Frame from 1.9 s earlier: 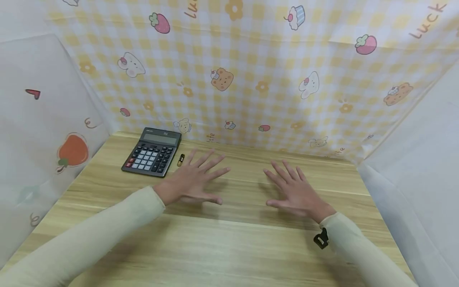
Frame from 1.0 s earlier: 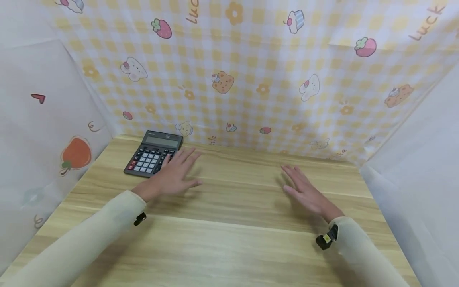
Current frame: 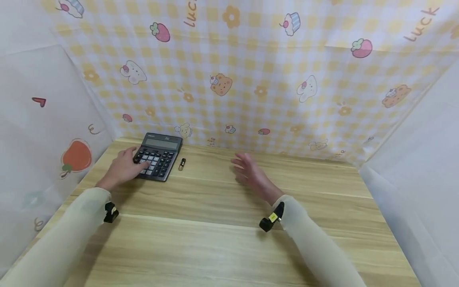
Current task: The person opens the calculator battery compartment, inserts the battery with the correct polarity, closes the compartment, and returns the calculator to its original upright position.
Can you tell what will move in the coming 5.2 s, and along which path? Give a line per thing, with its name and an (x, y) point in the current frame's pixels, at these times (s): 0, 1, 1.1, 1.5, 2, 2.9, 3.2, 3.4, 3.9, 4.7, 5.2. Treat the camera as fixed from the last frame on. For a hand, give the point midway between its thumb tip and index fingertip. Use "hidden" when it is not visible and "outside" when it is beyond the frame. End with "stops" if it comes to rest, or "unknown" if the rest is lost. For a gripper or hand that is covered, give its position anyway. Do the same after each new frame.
dark gray desktop calculator: (156, 157) (156, 157) (156, 157) (157, 157) (154, 161) (154, 169) (154, 171) (154, 172) (155, 173) (169, 169) (185, 169)
right hand: (237, 154) (170, 166) (168, 166) (165, 167) (165, 170) (169, 175) (171, 177) (173, 178) (175, 179) (192, 179) (208, 180)

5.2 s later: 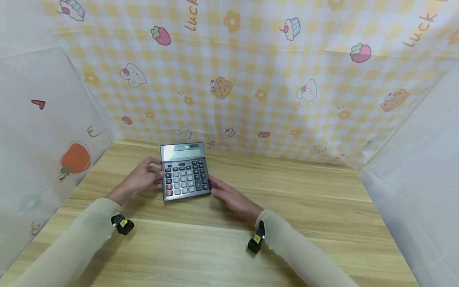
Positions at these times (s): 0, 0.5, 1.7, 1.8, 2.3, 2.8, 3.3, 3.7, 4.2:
dark gray desktop calculator: (184, 171) (198, 174) (224, 182) (226, 184) (234, 188) (240, 191) stops
left hand: (158, 169) (172, 171) (200, 178) (202, 179) (211, 183) (217, 185) (217, 187) (215, 188) (211, 200)
right hand: (207, 183) (221, 186) (249, 198) (251, 199) (260, 205) (266, 210) (267, 212) (269, 209) (271, 191)

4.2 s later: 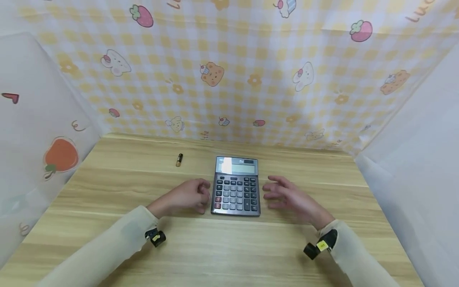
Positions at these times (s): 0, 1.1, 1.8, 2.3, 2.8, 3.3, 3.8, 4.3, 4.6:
dark gray desktop calculator: (236, 186) (236, 186) (236, 185) (238, 183) (235, 177) (236, 167) (235, 166) (236, 168) (236, 172)
left hand: (206, 194) (210, 210) (212, 208) (212, 203) (210, 197) (213, 187) stops
right hand: (267, 182) (253, 159) (254, 161) (257, 160) (258, 155) (263, 148) (265, 147) (270, 149) (268, 153)

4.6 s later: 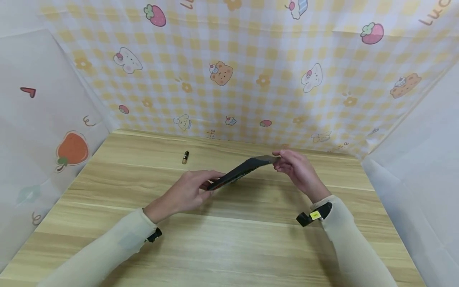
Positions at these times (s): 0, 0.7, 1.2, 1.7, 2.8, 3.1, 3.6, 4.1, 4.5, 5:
dark gray desktop calculator: (242, 171) (248, 188) (249, 193) (246, 192) stops
left hand: (217, 185) (221, 199) (223, 204) (218, 202) stops
right hand: (274, 154) (273, 174) (272, 178) (269, 179) stops

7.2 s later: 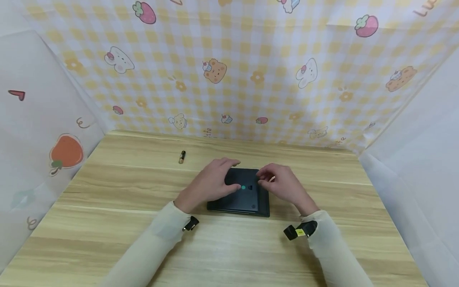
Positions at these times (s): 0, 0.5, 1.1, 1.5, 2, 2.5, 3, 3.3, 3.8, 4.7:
left hand: (237, 175) (234, 178) (234, 184) (236, 188) (236, 187) unknown
right hand: (256, 179) (251, 182) (248, 185) stops

